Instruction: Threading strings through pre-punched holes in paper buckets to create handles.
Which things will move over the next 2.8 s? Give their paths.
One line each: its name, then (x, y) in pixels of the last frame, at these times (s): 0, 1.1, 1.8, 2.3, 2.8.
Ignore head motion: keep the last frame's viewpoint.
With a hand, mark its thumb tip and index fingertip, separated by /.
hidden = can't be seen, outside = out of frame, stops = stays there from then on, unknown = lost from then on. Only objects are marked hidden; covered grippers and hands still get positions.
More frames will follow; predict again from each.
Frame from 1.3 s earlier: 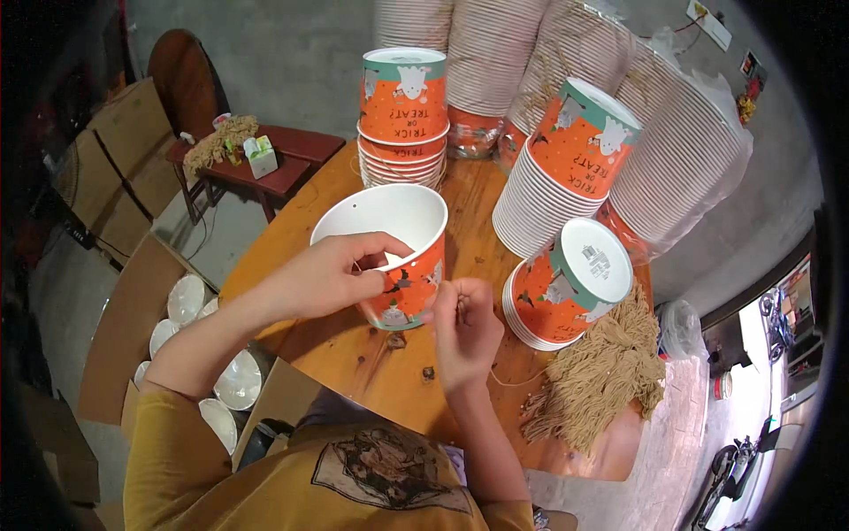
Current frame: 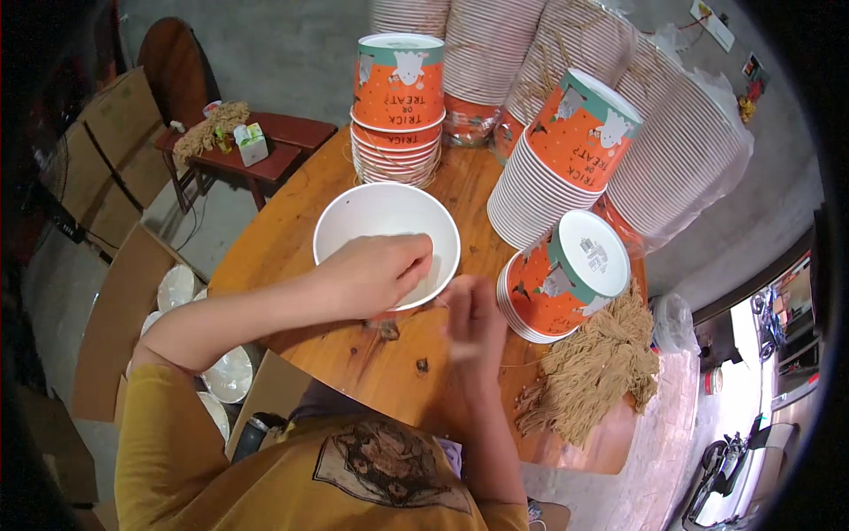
tan twine string: (439, 300) (445, 281) (463, 287) (455, 296) (446, 298)
left hand: (421, 270)/(416, 267) (444, 284)/(448, 287) (454, 284)/(449, 295) stops
right hand: (452, 289)/(455, 290) (453, 295)/(460, 289) (477, 301)/(486, 289) (463, 305)/(471, 303) (478, 303)/(490, 302)

